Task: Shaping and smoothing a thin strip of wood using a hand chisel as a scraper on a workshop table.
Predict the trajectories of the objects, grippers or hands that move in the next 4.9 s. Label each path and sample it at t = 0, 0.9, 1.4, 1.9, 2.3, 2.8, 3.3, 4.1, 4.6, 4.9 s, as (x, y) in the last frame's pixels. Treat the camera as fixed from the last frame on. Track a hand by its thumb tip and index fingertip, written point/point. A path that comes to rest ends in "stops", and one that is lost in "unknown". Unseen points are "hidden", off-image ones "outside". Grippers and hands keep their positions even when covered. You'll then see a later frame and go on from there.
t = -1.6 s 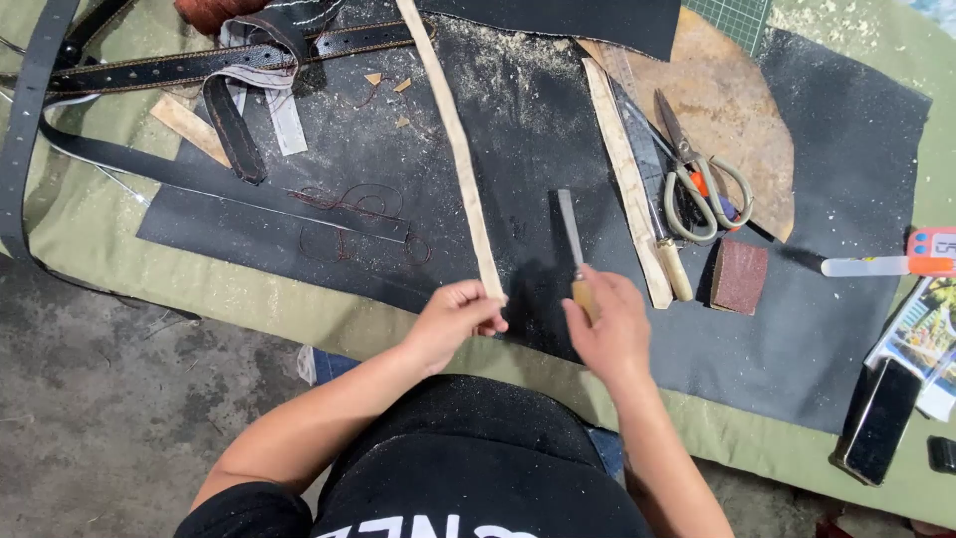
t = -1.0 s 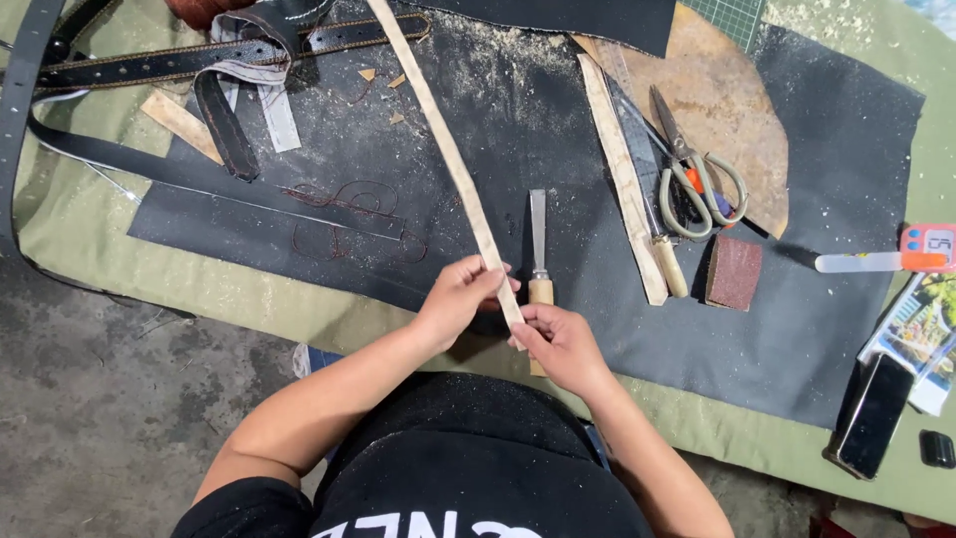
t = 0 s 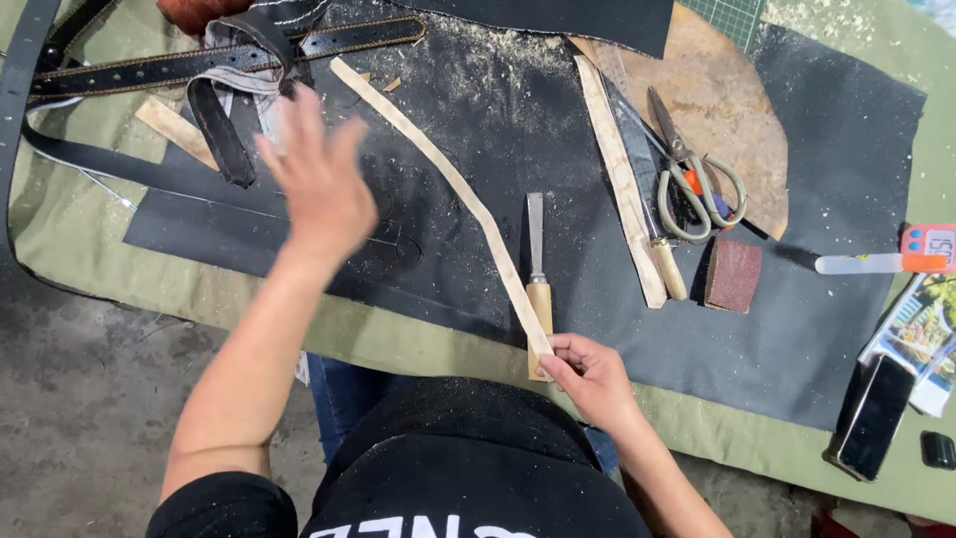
thin pale wood strip: (469, 199) (384, 228) (450, 226) (530, 273) (521, 269) (530, 284) (537, 298) stops
wooden-handled chisel: (538, 282) (541, 284) (589, 295) (724, 294) (669, 288) (605, 294) (553, 283) (536, 262) (532, 254) (545, 271)
left hand: (327, 179)/(359, 127) (406, 210)/(386, 182) (477, 204)/(455, 207) (539, 307)/(547, 294) (514, 289)/(539, 256) (542, 320)/(551, 286) (544, 332)/(522, 260) stops
right hand: (541, 360)/(534, 348) (517, 358)/(554, 299) (593, 349)/(608, 301) (699, 367)/(713, 306) (658, 370)/(658, 303) (604, 348)/(614, 296) (565, 328)/(564, 284) (548, 300)/(544, 261) (548, 291)/(542, 251) (557, 309)/(554, 270)

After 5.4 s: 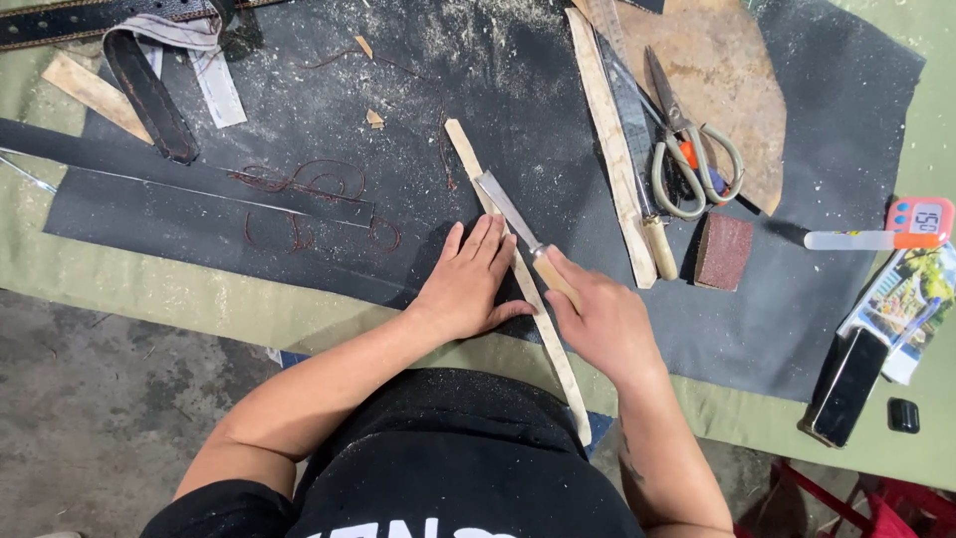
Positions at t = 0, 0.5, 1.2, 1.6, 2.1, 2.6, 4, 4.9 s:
wooden-handled chisel: (538, 251) (530, 243) (514, 225) (524, 237) (508, 212) (550, 278) (534, 260) (522, 242)
left hand: (534, 314)/(513, 238) (532, 314)/(511, 239) (533, 313)/(512, 240) (533, 314)/(513, 240) (533, 314)/(514, 241) (524, 308)/(517, 259) stops
right hand: (551, 293)/(547, 250) (544, 284)/(539, 240) (527, 267)/(525, 223) (535, 279)/(534, 234) (521, 256)/(528, 203) (565, 316)/(559, 272) (547, 297)/(542, 252) (536, 283)/(533, 236)

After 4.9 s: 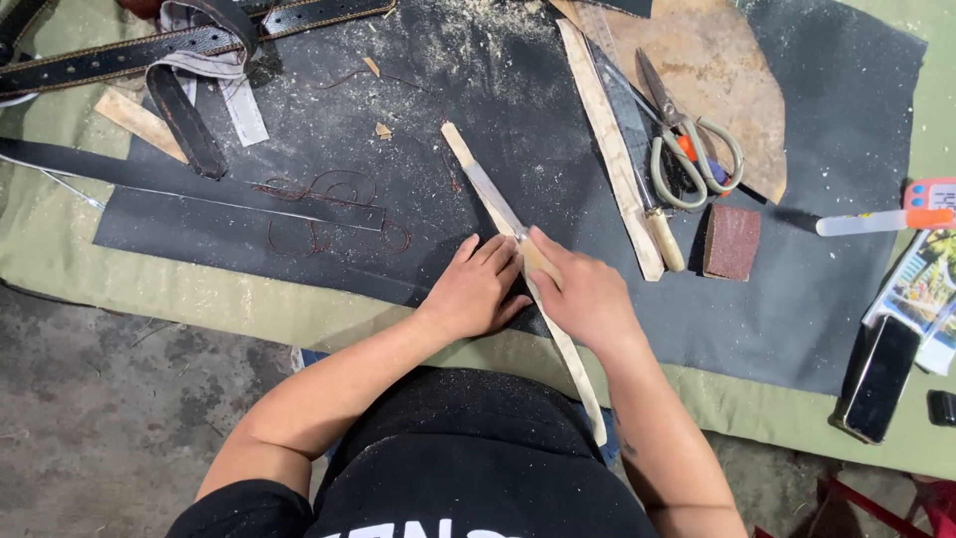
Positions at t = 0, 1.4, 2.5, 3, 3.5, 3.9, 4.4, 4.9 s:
thin pale wood strip: (532, 281) (532, 278) (525, 265) (524, 262) (526, 271) (534, 280) (538, 287) (539, 293)
wooden-handled chisel: (523, 238) (512, 214) (500, 190) (495, 179) (568, 235) (570, 250) (565, 270) (567, 273)
left hand: (524, 302)/(520, 259) (525, 301)/(518, 259) (525, 297)/(517, 259) (524, 297)/(517, 258) (528, 298)/(519, 256) (526, 297)/(521, 259) (528, 293)/(517, 267) (535, 306)/(532, 273)
right hand: (538, 275)/(533, 232) (527, 249)/(524, 211) (512, 226)/(510, 188) (508, 214)/(508, 175) (594, 267)/(573, 241) (594, 281)/(570, 265) (580, 310)/(570, 279) (583, 313)/(572, 278)

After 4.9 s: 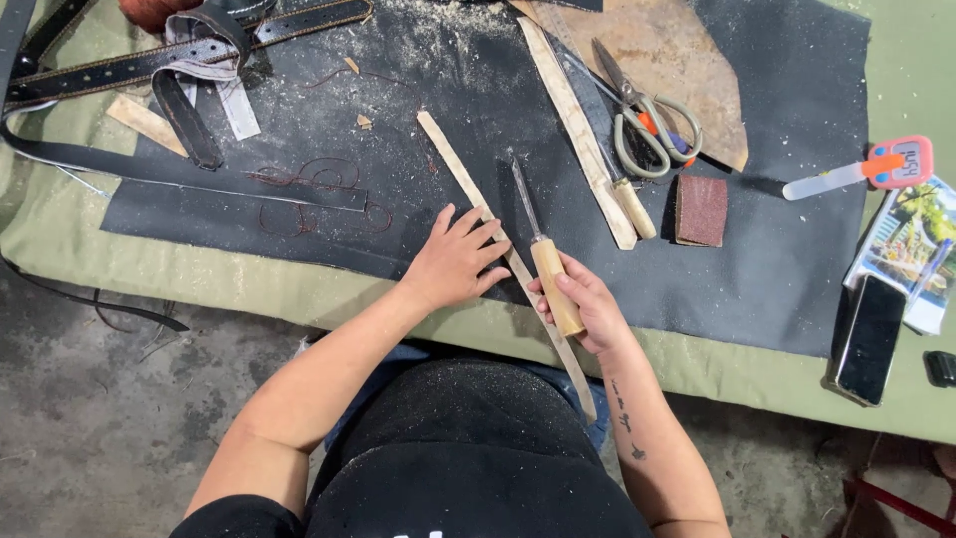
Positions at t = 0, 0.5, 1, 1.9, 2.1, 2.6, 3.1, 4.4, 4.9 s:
thin pale wood strip: (515, 262) (513, 261) (511, 258) (494, 247) (482, 231) (464, 193) stops
wooden-handled chisel: (541, 241) (546, 243) (551, 245) (554, 242) (550, 244) (512, 228) (504, 228) (495, 213) (491, 208)
left hand: (512, 273)/(508, 244) (510, 274)/(503, 244) (427, 176)/(463, 162) (409, 137)/(423, 150) (399, 114)/(412, 125) (507, 273)/(496, 234) stops
right hand: (557, 274)/(547, 248) (563, 281)/(549, 253) (560, 282)/(546, 263) (563, 281)/(550, 260) (553, 289)/(550, 254) (531, 273)/(528, 221) (521, 260)/(511, 222) (512, 249)/(502, 212) (513, 244)/(503, 208)

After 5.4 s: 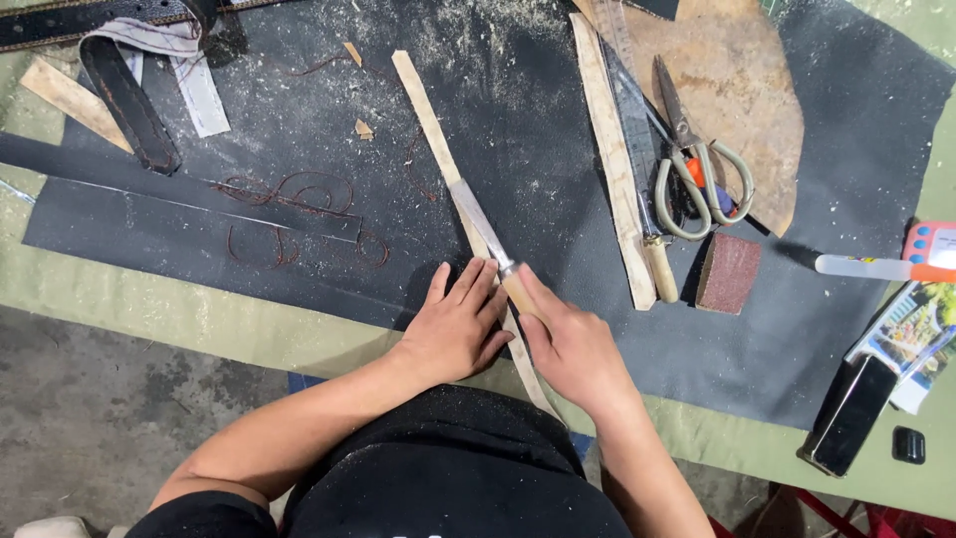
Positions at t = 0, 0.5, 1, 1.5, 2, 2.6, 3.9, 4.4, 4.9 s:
thin pale wood strip: (475, 239) (476, 242) (477, 242) (478, 244) (478, 246) (479, 246) (441, 179) (445, 193) (445, 193)
wooden-handled chisel: (508, 269) (503, 260) (497, 250) (486, 231) (480, 220) (561, 284) (570, 308) (527, 316) (534, 321)
left hand: (513, 336)/(503, 290) (514, 338)/(504, 291) (515, 337)/(505, 291) (514, 337)/(505, 289) (513, 338)/(503, 290) (499, 320)/(502, 275) (434, 171)/(451, 167) (510, 354)/(505, 304) (512, 355)/(498, 289)
right hand: (527, 317)/(520, 267) (523, 311)/(517, 261) (517, 299)/(511, 248) (502, 281)/(499, 230) (496, 269)/(494, 218) (575, 352)/(584, 292) (575, 374)/(593, 314) (545, 374)/(547, 307) (560, 368)/(546, 323)

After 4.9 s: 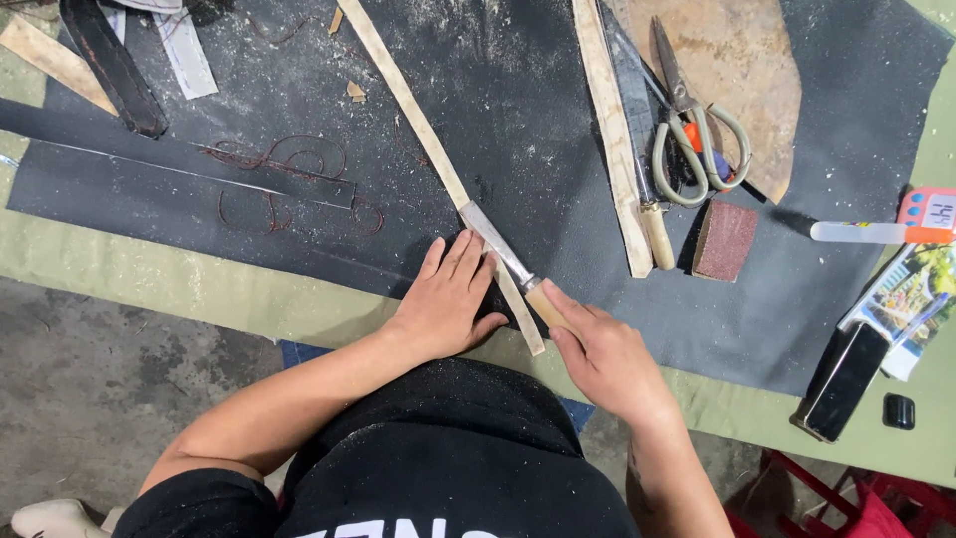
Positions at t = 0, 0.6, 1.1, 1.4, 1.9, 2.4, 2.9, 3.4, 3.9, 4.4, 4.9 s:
wooden-handled chisel: (530, 284) (518, 271) (507, 259) (522, 272) (516, 263) (507, 252) (508, 250) (503, 245) (490, 228) (475, 206) (467, 192)
right hand: (556, 329)/(542, 286) (539, 320)/(529, 275) (529, 308)/(519, 260) (545, 317)/(532, 269) (538, 309)/(525, 262) (526, 299)/(516, 248) (526, 295)/(516, 248) (522, 290)/(513, 241) (515, 276)/(506, 228) (500, 253)/(491, 206) (493, 240)/(482, 190)

